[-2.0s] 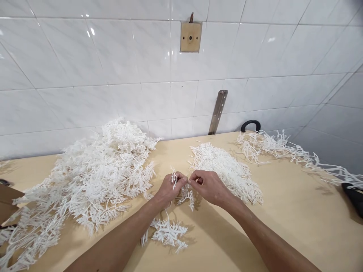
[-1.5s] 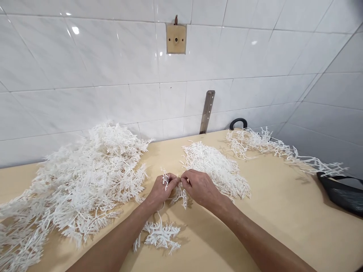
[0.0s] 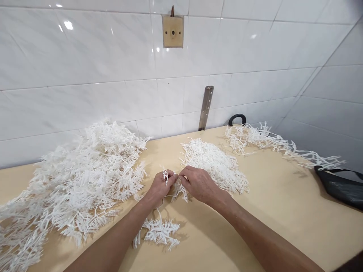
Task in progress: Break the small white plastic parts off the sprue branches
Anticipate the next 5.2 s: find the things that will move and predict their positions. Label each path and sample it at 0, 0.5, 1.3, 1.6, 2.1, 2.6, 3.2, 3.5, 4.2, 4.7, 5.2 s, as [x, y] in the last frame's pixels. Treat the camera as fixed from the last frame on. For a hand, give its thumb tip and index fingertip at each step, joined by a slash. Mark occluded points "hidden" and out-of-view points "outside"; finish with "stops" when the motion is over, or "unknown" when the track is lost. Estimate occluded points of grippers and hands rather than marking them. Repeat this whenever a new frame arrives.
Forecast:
white plastic sprue branch: [176, 187] [176, 186] [176, 183] [168, 179] [175, 181] [174, 178] [173, 177] [173, 176] [177, 173] [170, 174] [168, 173]
left hand: [182, 175]/[173, 182] [181, 175]/[173, 181] [178, 173]/[171, 180] [175, 169]/[167, 177] [176, 171]/[172, 177] [175, 170]/[173, 175] [177, 176]/[176, 178] [173, 169]/[172, 176] [181, 182]/[180, 169] [175, 176]/[171, 182] [177, 175]/[172, 182]
right hand: [183, 176]/[182, 181] [195, 164]/[194, 165] [183, 176]/[181, 179] [181, 178]/[180, 182] [196, 161]/[194, 161] [184, 179]/[182, 181] [189, 169]/[190, 173] [188, 165]/[191, 170] [186, 163]/[191, 169] [179, 170]/[182, 175] [181, 169]/[183, 176]

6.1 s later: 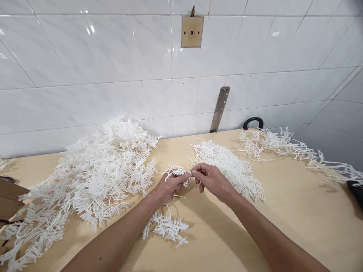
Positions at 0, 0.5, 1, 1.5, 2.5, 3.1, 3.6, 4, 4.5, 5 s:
right hand: [192, 171]/[192, 176] [195, 171]/[195, 175] [196, 172]/[194, 174] [196, 175]/[195, 177] [194, 173]/[192, 176] [196, 174]/[193, 178] [193, 173]/[191, 176] [207, 165]/[206, 167] [196, 172]/[194, 176] [196, 177]/[194, 181]

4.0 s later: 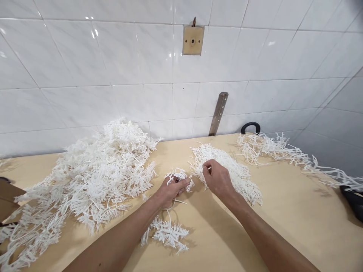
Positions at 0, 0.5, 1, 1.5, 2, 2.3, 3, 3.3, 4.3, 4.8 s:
left hand: [194, 180]/[180, 189] [194, 179]/[182, 187] [192, 179]/[182, 186] [188, 181]/[184, 185] [190, 178]/[182, 184] [190, 175]/[179, 185] [191, 178]/[180, 185] [191, 178]/[183, 182] [191, 178]/[182, 185] [194, 180]/[183, 185]
right hand: [206, 168]/[205, 170] [195, 175]/[193, 179] [195, 180]/[193, 184] [193, 179]/[192, 183] [210, 167]/[209, 168] [196, 173]/[192, 173] [193, 178]/[191, 183] [193, 178]/[192, 182] [190, 180]/[189, 182] [191, 180]/[191, 185]

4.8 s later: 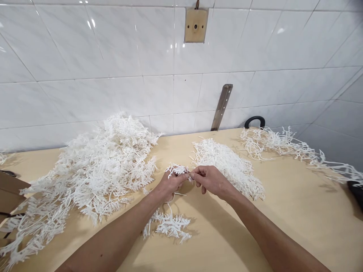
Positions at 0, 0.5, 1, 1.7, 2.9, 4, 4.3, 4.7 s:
right hand: [192, 175]/[192, 180] [192, 175]/[193, 179] [192, 178]/[192, 181] [208, 163]/[206, 160] [193, 175]/[192, 179] [190, 179]/[190, 183] [193, 174]/[194, 177] [202, 164]/[201, 162]

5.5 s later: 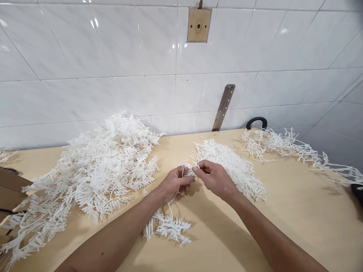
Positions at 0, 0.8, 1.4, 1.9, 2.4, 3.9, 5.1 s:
left hand: [197, 178]/[189, 176] [187, 166]/[184, 173] [191, 171]/[186, 177] [192, 171]/[187, 176] [191, 169]/[186, 171] [195, 172]/[187, 178] [186, 172]/[183, 175]
right hand: [194, 169]/[197, 174] [196, 166]/[200, 174] [196, 168]/[199, 175] [193, 170]/[196, 176] [193, 169]/[196, 175] [193, 167]/[194, 172] [195, 179]/[195, 180]

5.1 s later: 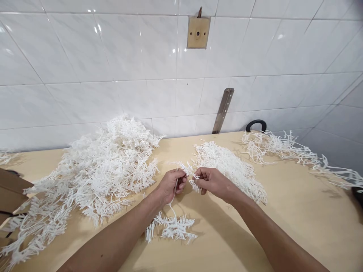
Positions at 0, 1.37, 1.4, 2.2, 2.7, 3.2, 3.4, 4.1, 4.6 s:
white plastic sprue branch: [188, 177] [187, 176] [187, 176] [186, 178] [182, 173] stops
left hand: [186, 174]/[184, 177] [194, 174]/[187, 184] [195, 175]/[187, 184] [197, 183]/[189, 191] [189, 171]/[186, 177] [190, 172]/[189, 180] [190, 173]/[188, 181] [193, 176]/[188, 182] [189, 170]/[185, 178]
right hand: [195, 182]/[196, 183] [193, 179]/[196, 181] [193, 179]/[196, 182] [194, 174]/[196, 176] [195, 170]/[195, 173] [195, 174]/[195, 178] [194, 175]/[195, 182] [196, 172]/[200, 184] [195, 174]/[194, 176]

